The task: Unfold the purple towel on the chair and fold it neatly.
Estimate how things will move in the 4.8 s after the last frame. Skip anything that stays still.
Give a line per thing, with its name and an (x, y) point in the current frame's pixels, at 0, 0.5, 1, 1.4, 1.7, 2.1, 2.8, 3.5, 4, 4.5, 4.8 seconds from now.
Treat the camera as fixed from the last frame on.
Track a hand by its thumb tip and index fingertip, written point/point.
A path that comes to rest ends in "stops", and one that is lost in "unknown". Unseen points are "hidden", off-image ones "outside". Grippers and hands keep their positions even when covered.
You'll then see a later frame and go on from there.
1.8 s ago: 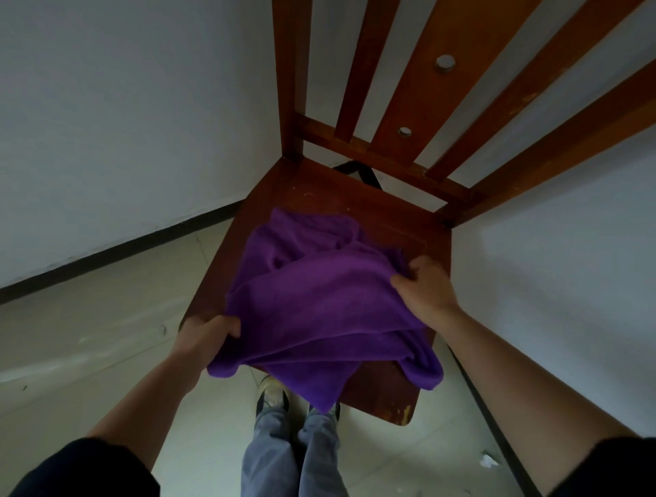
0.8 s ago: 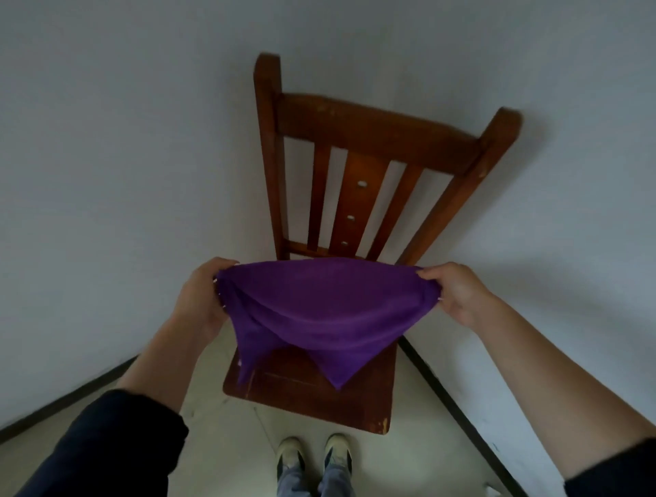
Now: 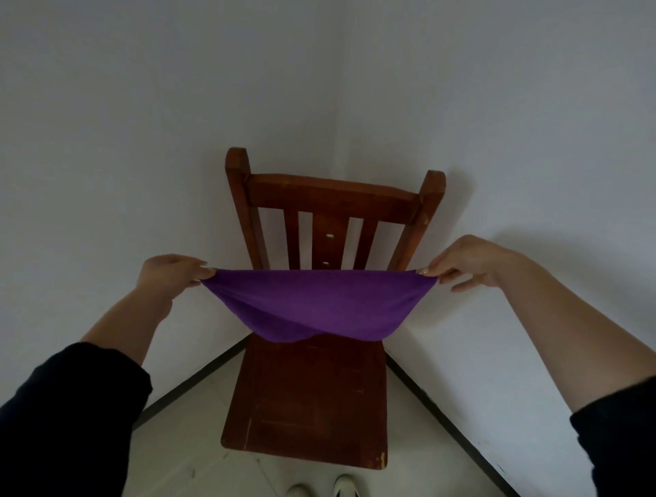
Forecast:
purple towel: (322, 301) (322, 276) (317, 355) (315, 401) (316, 409) (313, 393) (316, 396) (315, 383) (312, 385) stops
left hand: (217, 266)/(206, 261) (216, 234)/(216, 226) (222, 374)/(230, 369) (240, 466)/(242, 463) outside (261, 458)/(261, 461) (266, 359)/(254, 349) (255, 352)/(255, 351) (250, 334)/(252, 334) (258, 336)/(249, 334) (260, 342)/(244, 339)
right hand: (419, 279)/(424, 277) (437, 240)/(430, 237) (409, 355)/(404, 353) (404, 443)/(398, 438) (402, 478)/(394, 477) (388, 441)/(388, 449) (367, 353)/(374, 342) (373, 341)/(375, 341) (365, 323)/(363, 323) (357, 328)/(365, 323) (354, 335)/(359, 335)

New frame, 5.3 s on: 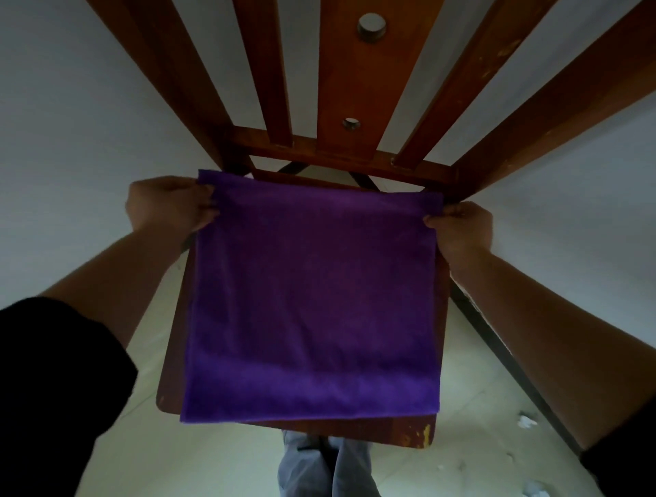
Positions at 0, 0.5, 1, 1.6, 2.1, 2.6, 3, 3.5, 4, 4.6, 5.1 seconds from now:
purple towel: (316, 301) (319, 297) (315, 304) (312, 326) (314, 318) (316, 312) (317, 344) (319, 343) (318, 315) (320, 300) (320, 303)
left hand: (211, 189)/(207, 186) (228, 294)/(218, 282) (202, 395)/(196, 407) (151, 393)/(149, 412) (176, 424)/(169, 412) (201, 420)/(200, 412) (187, 464)/(186, 463) (158, 365)/(157, 366) (182, 268)/(184, 261) (206, 250)/(204, 249) (220, 325)/(207, 352)
right hand: (427, 217)/(435, 210) (431, 298)/(442, 287) (417, 427)/(421, 419) (466, 409)/(467, 411) (432, 434)/(428, 429) (414, 432)/(418, 436) (428, 476)/(437, 477) (470, 377)/(458, 372) (452, 303)/(447, 281) (439, 260)/(445, 249) (418, 346)/(436, 356)

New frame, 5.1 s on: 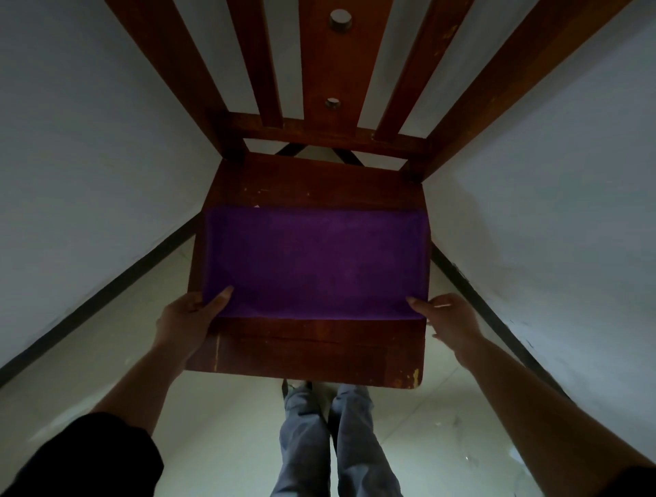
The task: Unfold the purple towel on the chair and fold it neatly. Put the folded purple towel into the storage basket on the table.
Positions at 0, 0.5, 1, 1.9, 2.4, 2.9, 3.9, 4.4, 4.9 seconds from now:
purple towel: (318, 264) (319, 279) (315, 283) (253, 272) (260, 279) (236, 331) hidden hidden hidden
left hand: (232, 287)/(222, 311) (221, 317)/(213, 325) (220, 314)/(214, 316) (197, 304)/(206, 308) (221, 272)/(211, 267) (198, 337)/(207, 327) unknown
right hand: (406, 297)/(423, 306) (415, 316)/(423, 320) (402, 301)/(403, 287) (234, 308)/(230, 285) (303, 266)/(307, 268) (279, 296)/(280, 285) unknown

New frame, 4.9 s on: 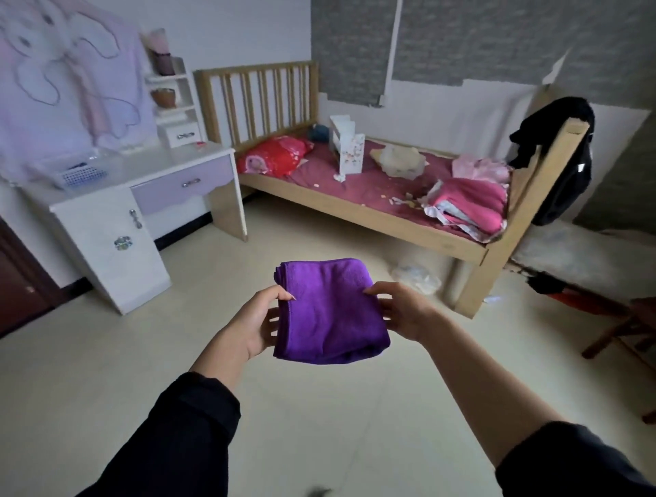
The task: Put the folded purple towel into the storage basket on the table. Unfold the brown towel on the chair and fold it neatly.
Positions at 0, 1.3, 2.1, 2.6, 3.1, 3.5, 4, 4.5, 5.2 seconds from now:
purple towel: (329, 310) (108, 161) (75, 149) (75, 163) (77, 168) (79, 167) (79, 167) hidden hidden
left hand: (293, 301)/(294, 306) (84, 158)/(86, 161) (56, 148)/(56, 151) (56, 166)/(53, 163) (53, 168)/(59, 170) (85, 143)/(85, 143) (167, 148)/(172, 148) (242, 170)/(253, 173) (406, 216)/(417, 219)
right hand: (365, 297)/(365, 298) (126, 152)/(126, 153) (88, 143)/(90, 144) (89, 158)/(91, 160) (88, 161)/(93, 163) (101, 141)/(109, 141) (181, 153)/(193, 151) (248, 187)/(262, 189) (413, 238)/(429, 246)

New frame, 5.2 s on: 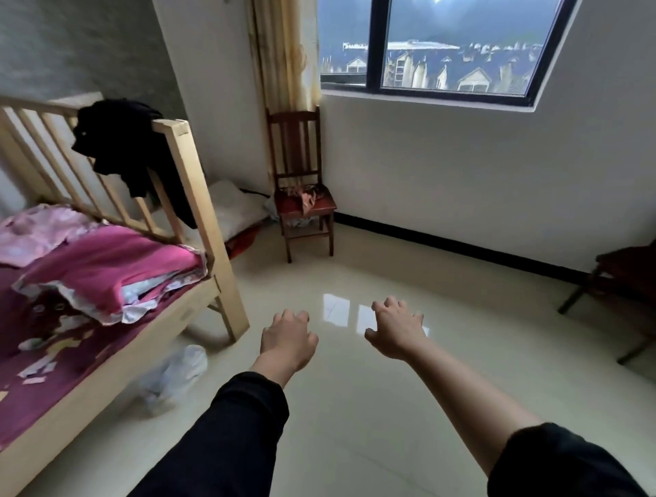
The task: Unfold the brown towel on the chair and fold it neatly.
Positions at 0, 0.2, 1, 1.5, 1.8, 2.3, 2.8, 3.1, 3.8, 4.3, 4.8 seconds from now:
brown towel: (304, 197) (304, 197) (304, 197) (304, 197) (304, 197) (304, 197) (304, 198) (308, 195) (306, 182) (305, 144) (315, 139)
left hand: (310, 329)/(304, 317) (330, 267)/(324, 260) (330, 167)/(324, 168) (314, 153)/(310, 156) (311, 155)/(307, 158) (303, 181)/(301, 184) (291, 188)/(285, 186) (288, 186)/(286, 188) (277, 169)/(278, 172) (289, 125)/(287, 128) (293, 129)/(292, 130)
right hand: (369, 327)/(376, 311) (374, 276)/(382, 264) (349, 173)/(353, 169) (330, 157)/(334, 157) (326, 158)/(328, 159) (318, 181)/(321, 184) (313, 189)/(315, 193) (322, 184)/(321, 185) (323, 172)/(322, 173) (330, 133)/(328, 134) (336, 122)/(337, 122)

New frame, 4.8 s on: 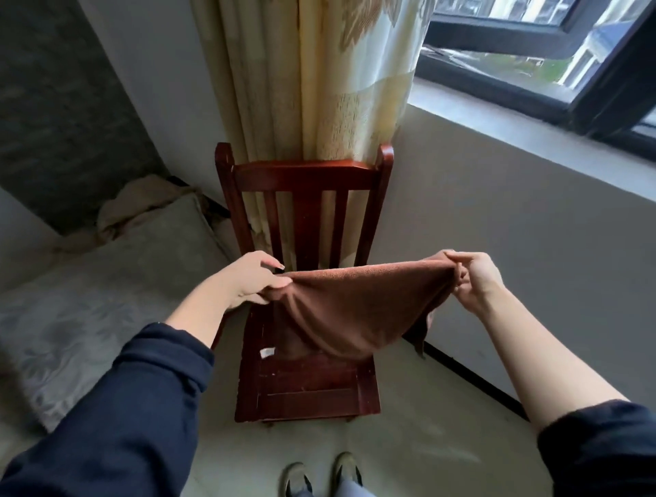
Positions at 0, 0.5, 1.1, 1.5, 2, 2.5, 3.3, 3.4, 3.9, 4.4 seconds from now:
brown towel: (359, 305) (368, 303) (342, 299) (324, 261) (311, 334) (315, 373) (315, 361) stops
left hand: (288, 284)/(286, 271) (293, 310)/(296, 285) (274, 262)/(272, 243) (259, 225)/(257, 219) (251, 359)/(252, 352) (261, 446)/(253, 439) (263, 338)/(265, 336) (258, 328)/(259, 326) (287, 339)/(278, 331) (264, 319)/(257, 318)
right hand: (444, 259)/(446, 256) (460, 263)/(455, 257) (440, 260)/(442, 261) (409, 242)/(415, 245) (379, 335)/(383, 336) (386, 399)/(390, 407) (349, 333)/(348, 331) (345, 323)/(343, 322) (336, 311)/(340, 294) (344, 305)/(346, 303)

